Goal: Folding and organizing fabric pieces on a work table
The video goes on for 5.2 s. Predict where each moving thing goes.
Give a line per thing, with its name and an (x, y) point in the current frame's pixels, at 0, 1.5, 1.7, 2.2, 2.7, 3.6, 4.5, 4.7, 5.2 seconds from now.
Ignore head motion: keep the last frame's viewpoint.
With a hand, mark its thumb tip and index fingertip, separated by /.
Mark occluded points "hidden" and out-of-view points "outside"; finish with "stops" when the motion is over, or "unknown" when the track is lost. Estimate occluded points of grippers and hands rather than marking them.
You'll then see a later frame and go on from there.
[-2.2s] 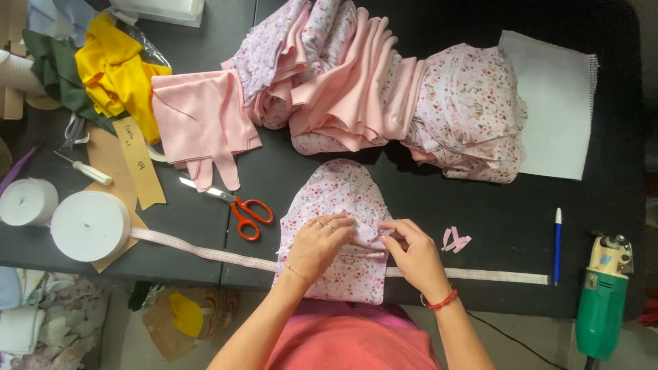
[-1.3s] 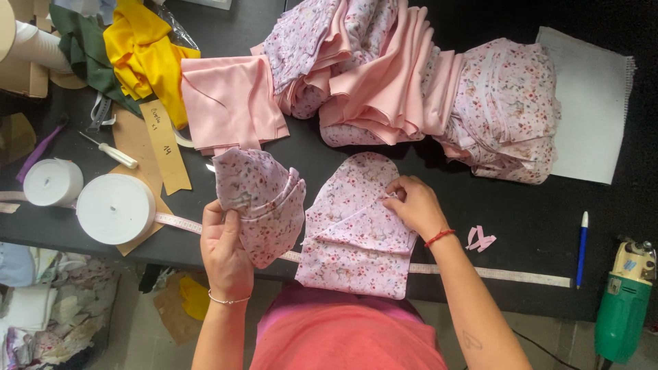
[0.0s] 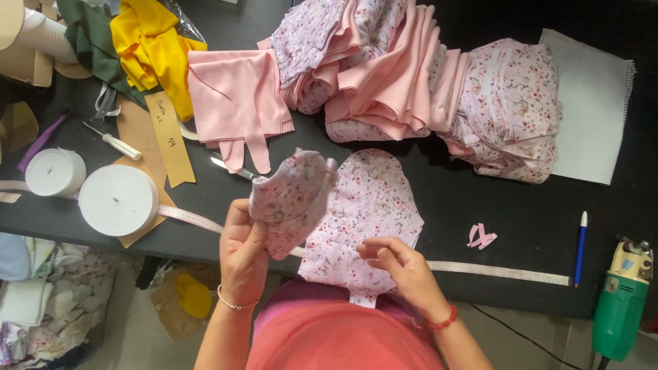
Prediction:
floral fabric piece: (291, 200) (354, 234) (345, 236) (375, 235) (531, 244) (470, 233) (409, 277) stops
floral fabric piece: (324, 180) (294, 229) (296, 232) (324, 238) (383, 225) (380, 262) hidden hidden hidden
small pink ribbon strip: (477, 232) (477, 232) (477, 232) (477, 232) hidden hidden (462, 239) (384, 240) (370, 239)
left hand: (259, 221)/(261, 215) (293, 228)/(295, 217) (297, 231)/(300, 220) (302, 231)/(311, 225) (376, 229)/(376, 224) (322, 293)/(306, 284) (336, 298)/(333, 293) (339, 300)/(336, 292) (336, 296)/(332, 288)
right hand: (380, 251)/(365, 244) (416, 221)/(416, 199) (386, 228)/(386, 218) (394, 230)/(392, 227) (576, 260)/(576, 243) (466, 258)/(461, 253) (467, 230)/(468, 227) (389, 246)/(395, 240) (491, 216)/(487, 210)

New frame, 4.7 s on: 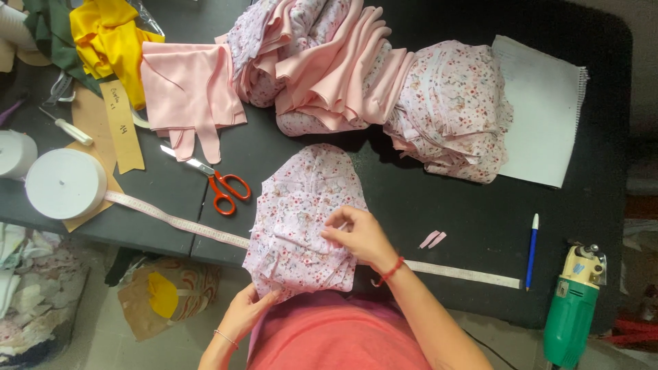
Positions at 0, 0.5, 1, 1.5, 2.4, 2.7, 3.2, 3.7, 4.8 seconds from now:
small pink ribbon strip: (429, 239) (429, 239) (429, 239) (429, 239) (429, 239) (429, 239) (430, 240) (321, 238) (313, 235)
small pink ribbon strip: (437, 241) (437, 241) (437, 241) (437, 241) (437, 241) (437, 241) (437, 241) (437, 241) (372, 260)
left hand: (278, 292)/(279, 285) (275, 288)/(276, 280) (269, 286)/(255, 300) (318, 237)/(315, 224) (312, 234)/(310, 217) (312, 234)/(310, 217) (213, 287)/(205, 287) (285, 292)/(283, 294) (286, 291)/(285, 292)
right hand: (322, 235)/(327, 230) (429, 211)/(427, 205) (407, 235)/(406, 233) (321, 235)/(317, 224) (320, 238)/(314, 221) (319, 238)/(314, 221) (427, 242)/(440, 226) (326, 243)/(328, 243) (369, 250)/(366, 248)

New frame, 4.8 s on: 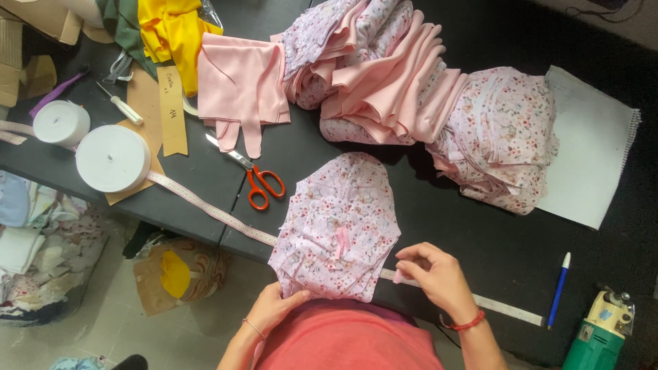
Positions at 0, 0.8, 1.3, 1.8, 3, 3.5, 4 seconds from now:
floral fabric sleeve stack: (337, 221) (335, 225) (345, 192) (332, 180) (331, 191) (312, 185) (312, 185)
small pink ribbon strip: (400, 274) (352, 241) hidden hidden hidden hidden hidden
left hand: (308, 292)/(305, 293) (311, 292)/(302, 311) (340, 211)/(356, 200) (305, 217)/(322, 186) (272, 223)/(283, 231) (265, 210)/(275, 197) (84, 133)/(68, 115)
right hand: (399, 264)/(396, 262) (358, 245)/(353, 242) (424, 216)/(418, 206) (320, 248)/(330, 209) (334, 268)/(340, 263) unknown

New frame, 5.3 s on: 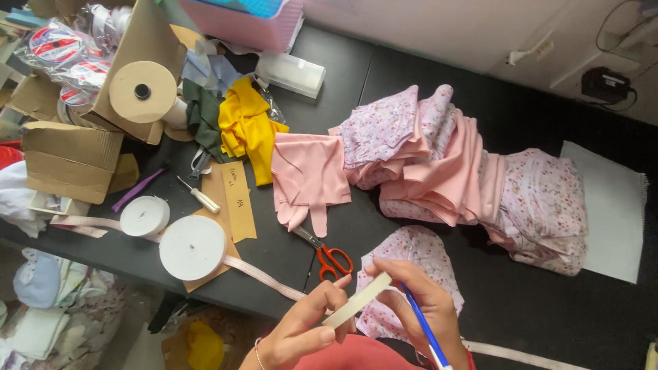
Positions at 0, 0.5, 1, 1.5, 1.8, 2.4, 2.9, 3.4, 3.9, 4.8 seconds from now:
floral fabric sleeve stack: (413, 262) (413, 262) (413, 262) (413, 262) (413, 262) (413, 262) (413, 262) (417, 285) (411, 292) (414, 283)
blue pen with white cap: (424, 325) outside (555, 365) (551, 360) outside (447, 368) (466, 341) (468, 349) (417, 367) (540, 345)
masking tape roll: (357, 300) (406, 343) (412, 353) (411, 348) (406, 317) (378, 301) (297, 238) (287, 248) stops
left hand: (331, 325)/(340, 328) (412, 349)/(394, 353) (426, 359)/(406, 362) (427, 353)/(406, 359) (413, 331)/(398, 340) (403, 309)/(408, 314) (333, 245)/(334, 236) (393, 323)/(385, 326) (387, 366)/outside (438, 342)/(434, 321)
right hand: (378, 295)/(376, 264) (451, 324)/(453, 345) (440, 329)/(456, 367) (440, 327)/(456, 366) (447, 322)/(437, 306) (433, 310)/(425, 319) (446, 312)/(441, 318) (447, 320)/(442, 315) (408, 350)/(413, 350) (534, 343)/(546, 346)

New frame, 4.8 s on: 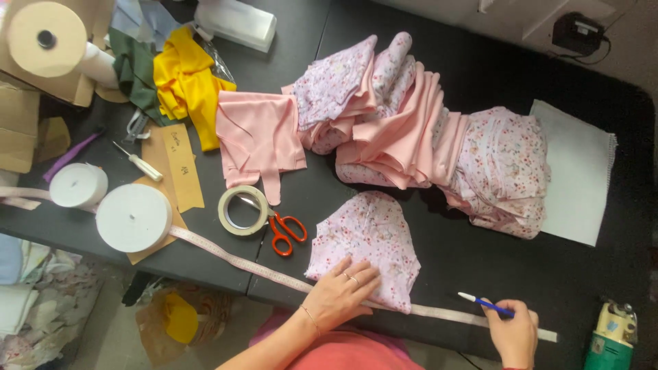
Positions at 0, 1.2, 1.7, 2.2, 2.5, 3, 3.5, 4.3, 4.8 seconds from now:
floral fabric sleeve stack: (367, 247) (218, 167) stops
blue pen with white cap: (490, 305) (479, 290) stops
folded floral fabric bundle: (333, 82) (323, 60) (331, 62) (368, 160) (371, 234) (363, 229) (366, 227) (353, 252) (354, 255)
left hand: (381, 304)/(376, 283) (352, 72)/(341, 60) (355, 63)/(341, 72) (291, 156)/(282, 166) (314, 232)/(327, 237) (360, 262)/(367, 263) (366, 250)/(358, 241) (308, 305)/(304, 296) (309, 305)/(308, 297)
right hand: (485, 303)/(498, 306) (377, 236)/(377, 224) (366, 227)/(363, 216) (411, 172)/(330, 174) (407, 232)/(403, 222) (397, 254)/(407, 244) (379, 283)/(386, 275) (375, 281)/(370, 282) (352, 327)/(348, 327)

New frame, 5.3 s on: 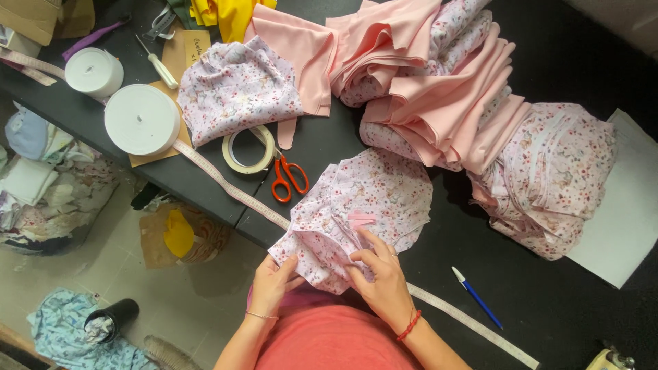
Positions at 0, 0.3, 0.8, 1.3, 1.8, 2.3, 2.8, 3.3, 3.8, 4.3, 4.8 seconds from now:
folded floral fabric bundle: (355, 218) (355, 217) (375, 203) (375, 200) (291, 157) (217, 77) stops
folded pink fabric bundle: (383, 33) (383, 33) (383, 33) (383, 33) (383, 33) (378, 7) outside (305, 157) (367, 215) (371, 220) (360, 233)
left hand: (294, 255)/(294, 249) (300, 254)/(302, 255) (374, 208)/(371, 204) (356, 238)/(375, 232) (250, 114)/(255, 89) (317, 47)/(323, 22) outside outside/(278, 4) (292, 215)/(318, 222) (360, 187)/(361, 179) (309, 265)/(307, 267)
right hand: (348, 267)/(349, 265) (363, 250)/(361, 245) (419, 209)/(420, 199) (398, 231)/(422, 212) (422, 213)/(417, 196) (370, 198)/(371, 188) (374, 208)/(372, 198) (343, 189)/(356, 137) (404, 276)/(389, 260) (400, 225)/(418, 199) (396, 313)/(378, 305)

